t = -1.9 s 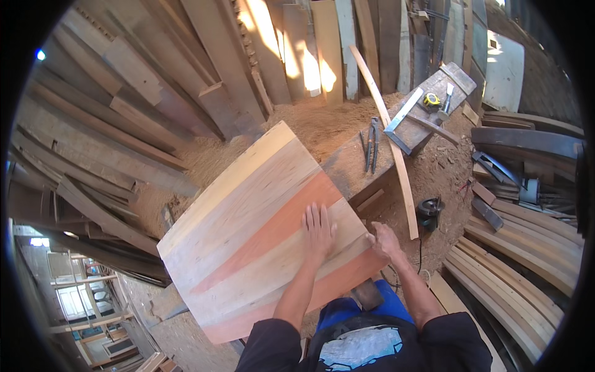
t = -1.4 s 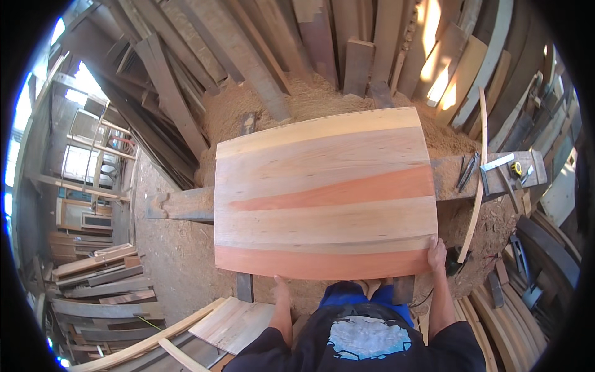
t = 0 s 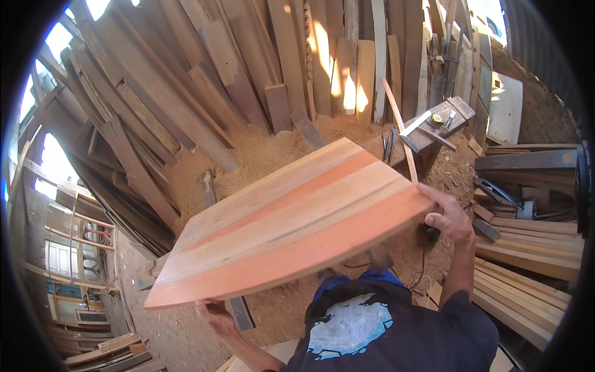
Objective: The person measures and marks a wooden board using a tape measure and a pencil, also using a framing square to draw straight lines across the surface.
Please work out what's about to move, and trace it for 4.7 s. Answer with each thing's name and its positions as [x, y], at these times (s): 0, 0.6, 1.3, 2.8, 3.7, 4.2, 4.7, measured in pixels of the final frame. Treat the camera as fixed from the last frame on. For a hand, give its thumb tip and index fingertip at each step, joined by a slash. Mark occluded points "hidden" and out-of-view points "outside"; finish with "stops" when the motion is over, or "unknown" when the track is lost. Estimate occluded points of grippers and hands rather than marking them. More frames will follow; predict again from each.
wide striped wooden panel: [293, 223] [259, 153] [291, 121] [299, 134] [203, 119] [227, 143] [330, 121]
left hand: [198, 303]/[203, 296] [148, 216]/[151, 223] [152, 177]/[154, 172] [158, 204]/[152, 199] [194, 157]/[176, 147] [249, 200]/[261, 196] [265, 181]/[276, 179]
right hand: [421, 209]/[416, 186] [382, 81]/[379, 77] [360, 104]/[367, 101] [360, 101]/[352, 74] [207, 95]/[220, 76] [189, 94]/[201, 70] [177, 146]/[182, 137]

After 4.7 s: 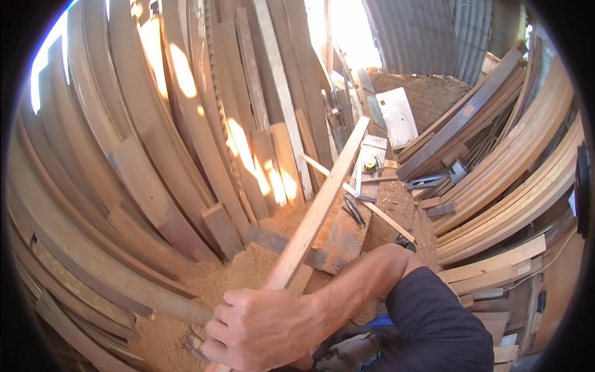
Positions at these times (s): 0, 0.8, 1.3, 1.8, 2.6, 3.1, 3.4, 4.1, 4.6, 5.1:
wide striped wooden panel: [311, 223] [128, 198] [200, 236] [250, 286] [313, 317] [309, 329] [314, 323] [317, 316] [299, 329] [299, 329]
left hand: [252, 316]/[258, 307] outside unknown
right hand: [234, 355]/[232, 339] [511, 115]/[445, 83] [446, 147]/[413, 145] [361, 293]/[343, 298] [391, 324]/[383, 327] [400, 300]/[389, 305] [401, 307]/[395, 311] [387, 324]/[392, 333] [381, 205]/[383, 207] [360, 197]/[360, 198]

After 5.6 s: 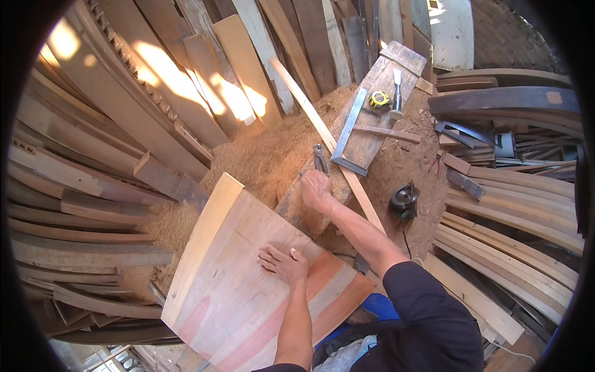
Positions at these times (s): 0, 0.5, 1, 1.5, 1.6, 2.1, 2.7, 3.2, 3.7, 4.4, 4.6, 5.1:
yellow and black tape measure: [379, 100] [377, 99] [384, 95] [352, 271] [344, 297] [286, 369] [286, 369] outside outside outside outside outside
dark pencil: [303, 177] hidden hidden hidden [340, 312] [305, 345] [276, 367] hidden hidden hidden hidden hidden
left hand: [292, 252]/[266, 247] [294, 254]/[267, 251] [301, 248]/[273, 244] [305, 264]/[286, 250] [315, 290]/[300, 277] [276, 349]/[287, 345] [282, 356]/[283, 352] [293, 368]/[292, 362] outside outside outside unknown
right hand: [309, 186]/[311, 185] [367, 107]/[380, 112] [390, 91]/[393, 95] [365, 264]/[369, 269] [353, 290]/[356, 291] [292, 371]/[293, 362] [282, 360]/[283, 350] [297, 370]/[290, 360] outside outside outside outside

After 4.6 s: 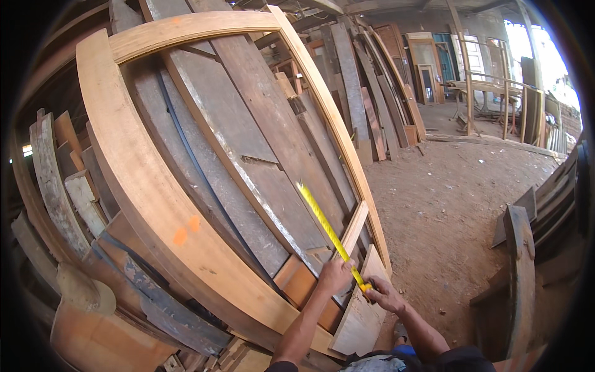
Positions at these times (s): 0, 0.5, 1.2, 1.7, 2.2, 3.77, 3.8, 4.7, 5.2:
yellow and black tape measure: [367, 289] [385, 237] [380, 202] [380, 205] [373, 213] [395, 205] [393, 202] [377, 183] [384, 203]
left hand: [353, 262]/[349, 265] [292, 102]/[288, 113] [278, 83]/[280, 90] [255, 79]/[255, 84] [245, 80]/[243, 85] [305, 87]/[303, 93] [306, 85]/[304, 91] [288, 74]/[289, 79] [252, 67]/[249, 69]
right hand: [364, 291]/[360, 283] [379, 257]/[374, 248] [373, 229]/[367, 225] [367, 240]/[364, 233] [356, 245]/[357, 235] [387, 242]/[380, 244] [384, 238]/[377, 238] [367, 209]/[363, 207] [369, 235]/[371, 227]

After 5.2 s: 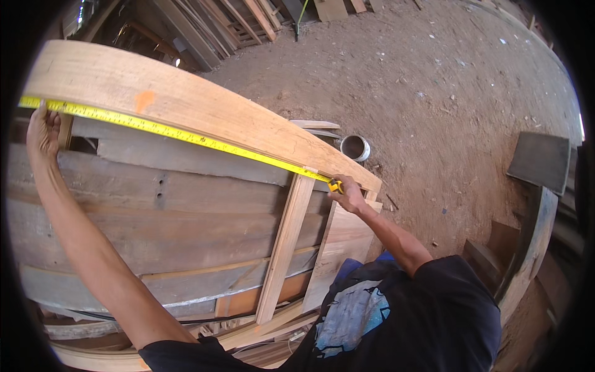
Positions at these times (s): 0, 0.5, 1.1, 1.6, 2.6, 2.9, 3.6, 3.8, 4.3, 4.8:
yellow and black tape measure: [336, 186] [328, 187] [326, 187] [327, 186] [337, 244] [321, 259] [302, 235] [293, 245] [303, 230] [313, 216]
dark pencil: hidden hidden hidden hidden hidden [394, 205] [394, 205] [394, 205] [397, 206] [430, 240]
left hand: [44, 101]/[46, 102] [44, 105]/[46, 108] [44, 105]/[46, 106] [45, 106]/[46, 108] [324, 241]/[324, 238] [317, 244]/[320, 244] [282, 229]/[282, 231] [274, 232]/[268, 231] [231, 276]/[213, 273] [295, 208]/[286, 198]
right hand: [329, 196]/[334, 177] [319, 198]/[326, 179] [317, 197]/[325, 180] [319, 198]/[326, 180] [330, 255]/[336, 232] [333, 261]/[336, 247] [398, 235]/[400, 233] [396, 224]/[397, 218] [395, 218]/[394, 215] [426, 239]/[427, 242]

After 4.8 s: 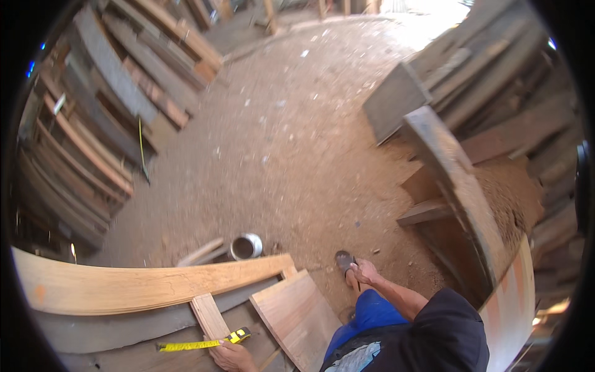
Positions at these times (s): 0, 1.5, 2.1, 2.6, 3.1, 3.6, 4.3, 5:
yellow and black tape measure: [239, 336] [445, 340] [462, 365] [487, 353] [504, 355] [521, 325] [527, 304] [531, 329]
dark pencil: [354, 261] hidden hidden hidden [505, 367] [524, 338] [531, 316] [527, 326]
left hand: [218, 340]/[206, 337] [432, 325]/[430, 327] [477, 351]/[474, 351] [499, 331]/[497, 333] [506, 296]/[503, 294] [509, 320]/[514, 306] [515, 312]/[520, 298] [525, 305]/[529, 299]
right hand: [351, 265]/[355, 264] [446, 357]/[447, 343] [461, 365]/[459, 359] [487, 351]/[484, 350] [504, 353]/[503, 354] [520, 324]/[520, 326] [527, 305]/[527, 305] [528, 329]/[527, 329]

